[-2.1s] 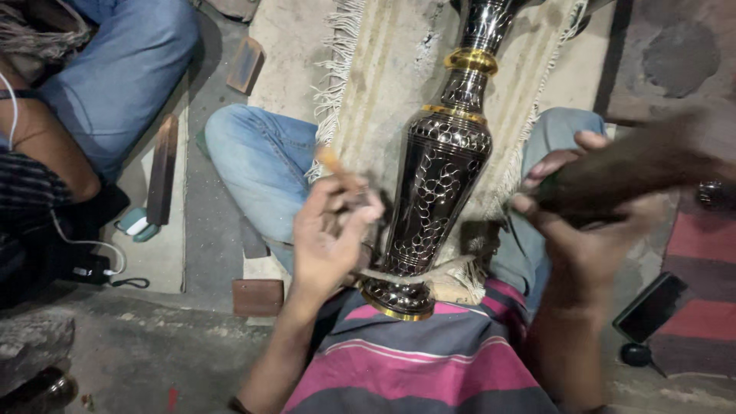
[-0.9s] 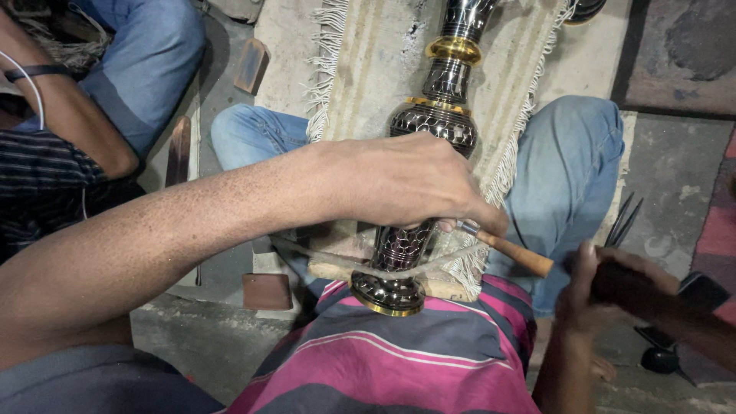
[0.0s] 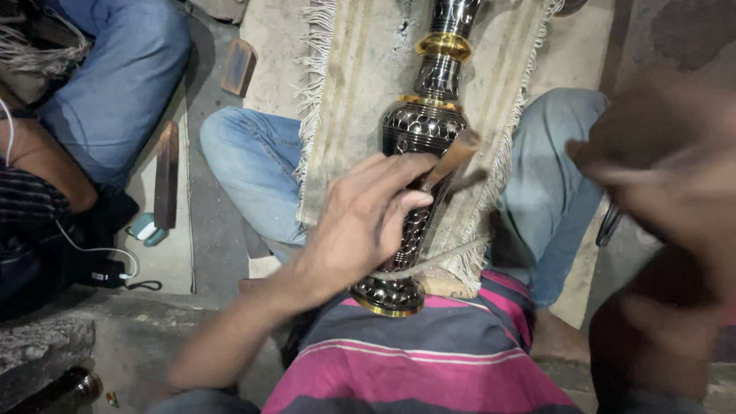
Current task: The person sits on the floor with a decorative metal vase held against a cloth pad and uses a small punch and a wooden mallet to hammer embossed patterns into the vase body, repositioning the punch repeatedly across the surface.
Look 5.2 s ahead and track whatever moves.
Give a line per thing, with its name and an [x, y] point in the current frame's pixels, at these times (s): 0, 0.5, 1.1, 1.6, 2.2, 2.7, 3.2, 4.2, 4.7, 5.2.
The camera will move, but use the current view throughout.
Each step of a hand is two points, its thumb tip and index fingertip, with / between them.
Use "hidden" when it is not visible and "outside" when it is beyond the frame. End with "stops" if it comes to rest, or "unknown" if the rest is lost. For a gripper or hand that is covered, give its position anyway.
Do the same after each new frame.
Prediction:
small punch with orange wooden handle: [449, 163] [413, 173] [419, 178] [426, 180] [390, 163] [365, 178] [400, 179] [478, 198] [348, 134] [456, 162]
wooden mallet stick: [644, 132] [472, 115] [501, 136] [527, 132] [630, 151] [431, 65] [425, 120] [557, 183] hidden hidden
black and gold engraved metal vase: [422, 140] [422, 140] [422, 140] [422, 140] [422, 140] [422, 140] [422, 140] [422, 140] [419, 155] [414, 135]
left hand: [421, 196]/[427, 161] [411, 196]/[402, 173] [411, 199]/[405, 177] [415, 205]/[414, 179] [407, 198]/[391, 158] [398, 196]/[374, 181] [409, 196]/[398, 176] [429, 219]/[460, 192] [371, 182]/[366, 135] [434, 197]/[449, 150]
right hand: [593, 183]/[609, 144] [609, 176]/[612, 108] [607, 193]/[611, 134] [580, 191]/[559, 104] [493, 179]/[525, 160] [534, 123]/[554, 55] [566, 125]/[527, 63] [567, 205]/[583, 195] outside outside

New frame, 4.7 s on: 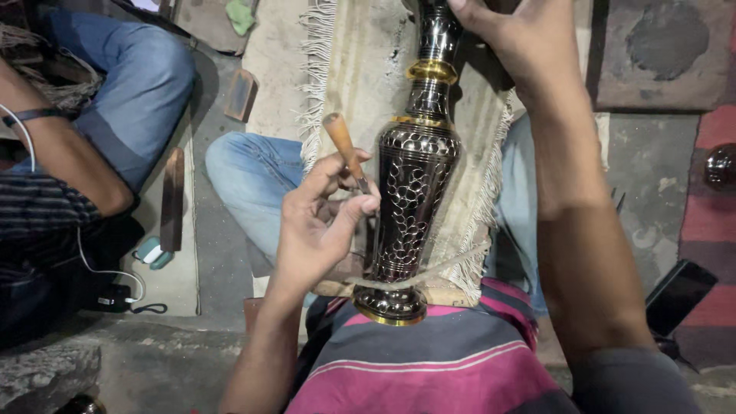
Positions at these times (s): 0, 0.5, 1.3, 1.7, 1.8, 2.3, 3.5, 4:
small punch with orange wooden handle: [347, 153] [450, 175] [501, 251] [504, 239] [503, 229] [430, 172] [412, 171] [466, 192]
wooden mallet stick: hidden hidden [665, 308] [651, 248] [635, 239] [545, 102] [451, 74] [662, 182]
black and gold engraved metal vase: [415, 170] [412, 151] stops
left hand: [371, 197]/[364, 154] [432, 209]/[443, 165] [451, 223]/[498, 228] [437, 219]/[486, 215] [421, 212]/[477, 205] [414, 204]/[413, 175] [412, 203]/[400, 179] [429, 221]/[444, 188]
right hand: [463, 8]/outside [474, 20]/outside [588, 243]/[664, 256] [567, 233]/[603, 219] [567, 229]/[607, 211] [602, 195]/[596, 139] [532, 139]/[518, 74] [572, 192]/[611, 179]

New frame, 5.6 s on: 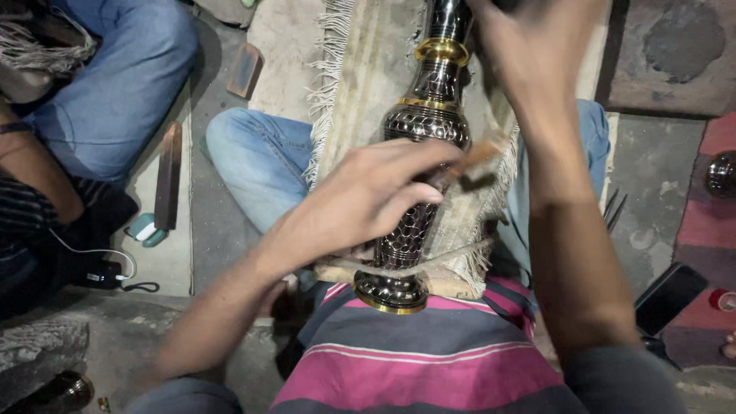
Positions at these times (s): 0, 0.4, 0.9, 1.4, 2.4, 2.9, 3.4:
small punch with orange wooden handle: [466, 163] [517, 215] [506, 243] [513, 240] [390, 159] [368, 169] [423, 167]
wooden mallet stick: hidden [637, 178] [595, 253] [643, 260] [500, 74] [273, 57] [442, 102]
left hand: [440, 197]/[461, 153] [455, 206]/[498, 196] [461, 228]/[496, 227] [459, 209]/[510, 209] [407, 192]/[390, 164] [400, 191]/[379, 180] [416, 193]/[410, 162]
right hand: [492, 15]/outside [549, 184]/[571, 166] [551, 232]/[588, 230] [561, 233]/[606, 217] [570, 147]/[568, 79] [502, 106]/[482, 38] [561, 133]/[544, 77]

